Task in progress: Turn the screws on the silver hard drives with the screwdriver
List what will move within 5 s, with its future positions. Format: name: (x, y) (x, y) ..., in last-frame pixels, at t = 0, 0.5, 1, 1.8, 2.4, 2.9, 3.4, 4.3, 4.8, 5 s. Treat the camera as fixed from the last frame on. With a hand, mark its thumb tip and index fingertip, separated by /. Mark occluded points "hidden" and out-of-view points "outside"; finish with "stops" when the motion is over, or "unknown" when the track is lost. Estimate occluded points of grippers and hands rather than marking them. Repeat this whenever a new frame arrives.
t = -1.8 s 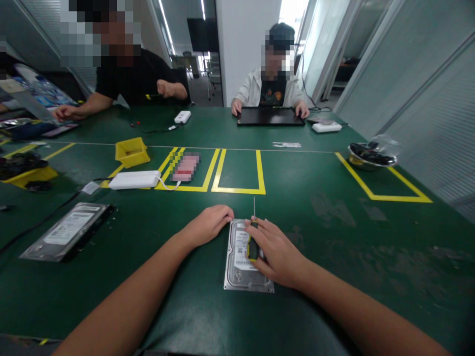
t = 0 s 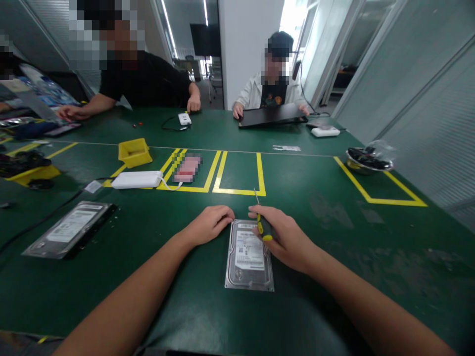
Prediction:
black and yellow screwdriver: (263, 224) (262, 178) (248, 190) (239, 193) (235, 194) (235, 194) (233, 197) stops
right hand: (260, 231)/(249, 211) (253, 183)/(253, 172) (243, 194)/(243, 189) (239, 201)/(232, 186) (237, 192)/(226, 186) (236, 188)/(226, 185) (239, 193)/(226, 189) (237, 194)/(228, 192) (235, 193)/(227, 192) (239, 192)/(226, 190)

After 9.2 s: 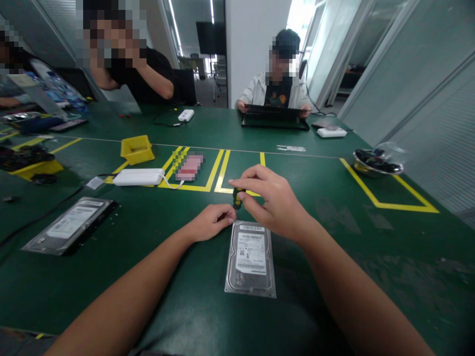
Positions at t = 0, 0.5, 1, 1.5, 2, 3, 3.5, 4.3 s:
right hand: (244, 193)/(229, 187) (241, 196)/(231, 193) (234, 201)/(232, 198) (236, 200)/(236, 194) (243, 194)/(233, 189) (241, 194)/(240, 193) (240, 195)/(239, 194) (245, 197)/(233, 193)

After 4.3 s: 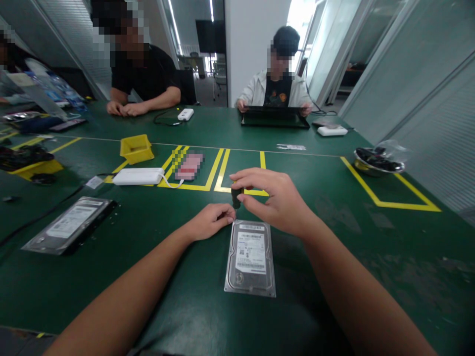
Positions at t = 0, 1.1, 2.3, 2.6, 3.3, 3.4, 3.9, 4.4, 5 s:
black and yellow screwdriver: (237, 198) (237, 200) (238, 199) (238, 200) (248, 181) (242, 185) (220, 197) (204, 198) (209, 195)
left hand: (233, 219)/(232, 222) (233, 219)/(231, 221) (233, 218)/(231, 222) (233, 218)/(234, 220) (228, 203)/(227, 212) (225, 201)/(225, 214) (220, 195)/(222, 203) (212, 199)/(203, 202) (235, 208)/(231, 206)
right hand: (244, 195)/(233, 192) (243, 198)/(231, 193) (239, 195)/(233, 191) (238, 197)/(233, 191) (249, 183)/(247, 176) (241, 189)/(240, 187) (220, 217)/(220, 216) (241, 237)/(241, 240) (325, 255)/(320, 258)

